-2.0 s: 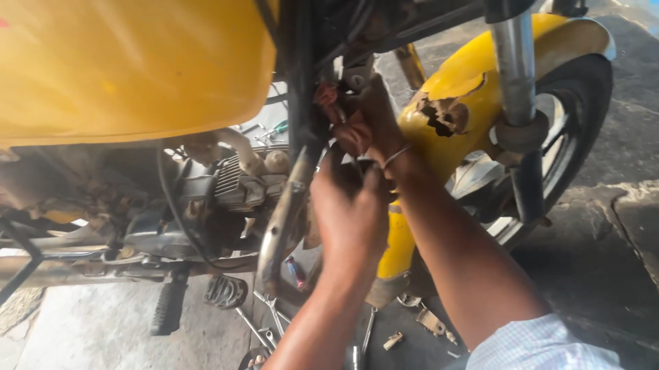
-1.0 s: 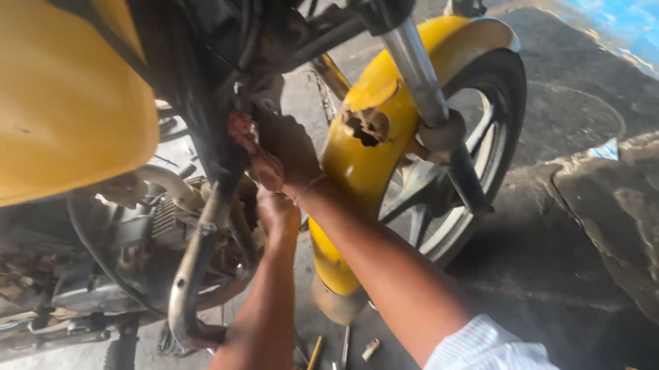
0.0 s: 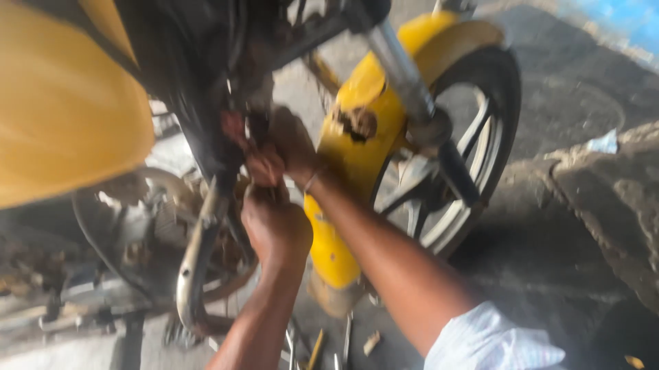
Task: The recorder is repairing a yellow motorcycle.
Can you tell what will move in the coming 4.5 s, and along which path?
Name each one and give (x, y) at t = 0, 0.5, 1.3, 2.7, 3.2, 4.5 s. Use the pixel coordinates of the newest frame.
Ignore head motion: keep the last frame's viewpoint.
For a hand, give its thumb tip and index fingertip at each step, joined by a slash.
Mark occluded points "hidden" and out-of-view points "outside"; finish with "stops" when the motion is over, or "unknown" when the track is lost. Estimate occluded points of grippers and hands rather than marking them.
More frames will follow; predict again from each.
left hand: (278, 181)/(278, 180) (288, 192)/(280, 177) (287, 198)/(287, 184) (292, 187)/(280, 164) (292, 178)/(298, 172) (293, 180)/(282, 165)
right hand: (257, 132)/(260, 128) (251, 144)/(249, 124) (256, 129)/(253, 125) (249, 129)/(249, 126) (257, 136)/(260, 124) (249, 137)/(252, 113)

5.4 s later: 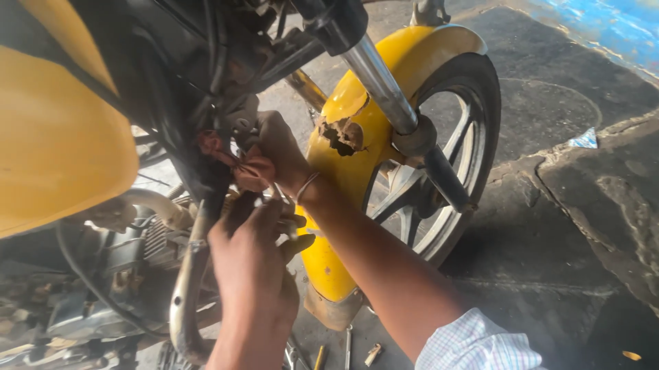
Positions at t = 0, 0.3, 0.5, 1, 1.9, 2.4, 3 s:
left hand: (273, 204)/(270, 186) (272, 201)/(277, 202) (268, 217)/(273, 212) (286, 199)/(282, 199) (270, 170)/(274, 162) (266, 194)/(261, 174) (275, 192)/(279, 194)
right hand: (225, 147)/(225, 137) (243, 152)/(251, 148) (233, 160)/(241, 140) (231, 163)/(235, 145) (232, 130)/(234, 146) (219, 146)/(219, 139) (240, 157)/(244, 146)

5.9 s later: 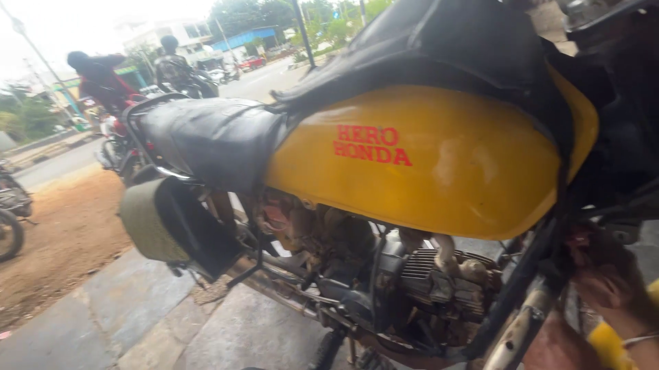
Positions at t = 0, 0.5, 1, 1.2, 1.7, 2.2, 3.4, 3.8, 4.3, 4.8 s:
silver ring spanner: hidden (461, 269) (503, 276) (494, 276) (512, 275) (536, 273) (536, 267) (471, 271) (507, 275) (546, 278)
silver spanner: hidden hidden (503, 278) (507, 286) (509, 278) (511, 269) hidden hidden hidden (514, 271)
left hand: (441, 240)/(436, 240) (470, 288)/(465, 287) (515, 309)/(504, 288) (499, 303)/(494, 296) (484, 273)/(479, 266) (552, 287)/(536, 268) (539, 283)/(528, 252) (478, 283)/(475, 264) (522, 302)/(516, 284) (568, 303)/(549, 288)
right hand: (565, 262)/(565, 246) (496, 224)/(486, 213) (490, 223)/(482, 212) (488, 221)/(479, 206) (484, 222)/(478, 202) (498, 205)/(496, 200) (504, 209)/(494, 203) (499, 222)/(507, 195) (493, 223)/(509, 218) (498, 202)/(504, 200)

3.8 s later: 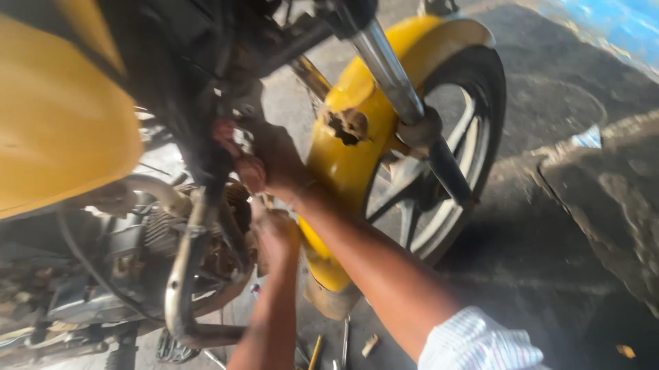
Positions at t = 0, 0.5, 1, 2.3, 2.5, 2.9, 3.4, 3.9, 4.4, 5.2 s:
left hand: (276, 209)/(267, 192) (286, 218)/(280, 202) (288, 212)/(280, 202) (282, 202)/(267, 195) (283, 207)/(275, 204) (297, 208)/(294, 203) (281, 224)/(283, 226) (268, 194)/(272, 192) (294, 222)/(295, 226) (288, 227)/(290, 223)
right hand: (236, 151)/(226, 118) (233, 155)/(249, 140) (228, 129)/(236, 123) (231, 147)/(239, 135) (232, 161)/(251, 145) (234, 131)/(241, 121) (237, 144)/(243, 127) (231, 153)/(233, 129) (243, 120)/(232, 120) (229, 153)/(243, 135)

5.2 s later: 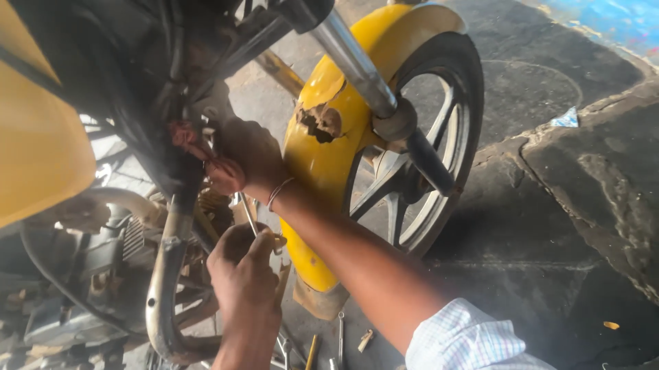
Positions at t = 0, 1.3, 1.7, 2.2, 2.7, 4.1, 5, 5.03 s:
silver ring spanner: (246, 209) (254, 208) (238, 195) (238, 205) hidden (235, 212) (264, 223) (262, 224)
left hand: (269, 231)/(271, 227) (292, 233)/(275, 219) (264, 216)/(245, 193) (279, 211)/(287, 208) (286, 215)/(286, 208) (273, 233)/(240, 212) (285, 239)/(275, 233) (281, 237)/(271, 229)
right hand: (203, 156)/(218, 136) (235, 148)/(226, 131) (214, 112)/(206, 120) (227, 148)/(220, 147) (242, 158)/(229, 139) (257, 130)/(246, 118) (218, 156)/(216, 144) (214, 156)/(210, 142)

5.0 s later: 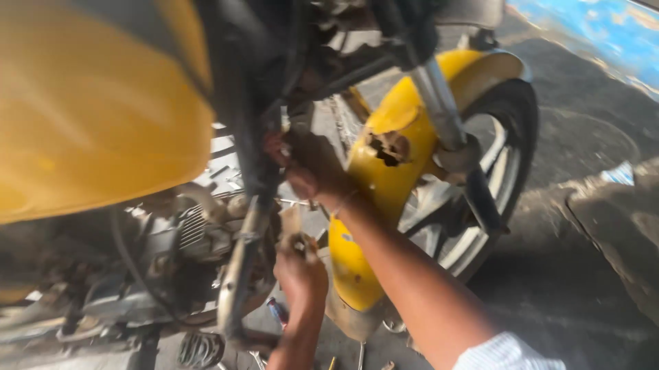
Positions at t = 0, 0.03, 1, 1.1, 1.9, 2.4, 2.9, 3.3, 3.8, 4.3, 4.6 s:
silver ring spanner: (300, 216) (296, 217) (312, 201) (305, 200) (298, 199) (311, 204) (303, 199) (288, 211) (293, 206) (300, 199) (299, 176)
left hand: (317, 233)/(308, 227) (312, 231)/(303, 223) (331, 224)/(337, 240) (323, 222)/(329, 235) (307, 215)/(312, 219) (339, 250)/(316, 226) (341, 227)/(300, 189) (305, 237)/(307, 230) (318, 212)/(316, 212) (339, 250)/(323, 217) (331, 201)/(286, 138)
right hand: (275, 147)/(274, 136) (273, 147)/(270, 134) (274, 138)/(280, 132) (278, 132)/(282, 131) (279, 145)/(279, 132) (271, 146)/(289, 131) (276, 132)/(284, 133) (257, 148)/(274, 139) (269, 153)/(263, 141) (270, 144)/(276, 139) (276, 120)/(276, 132)

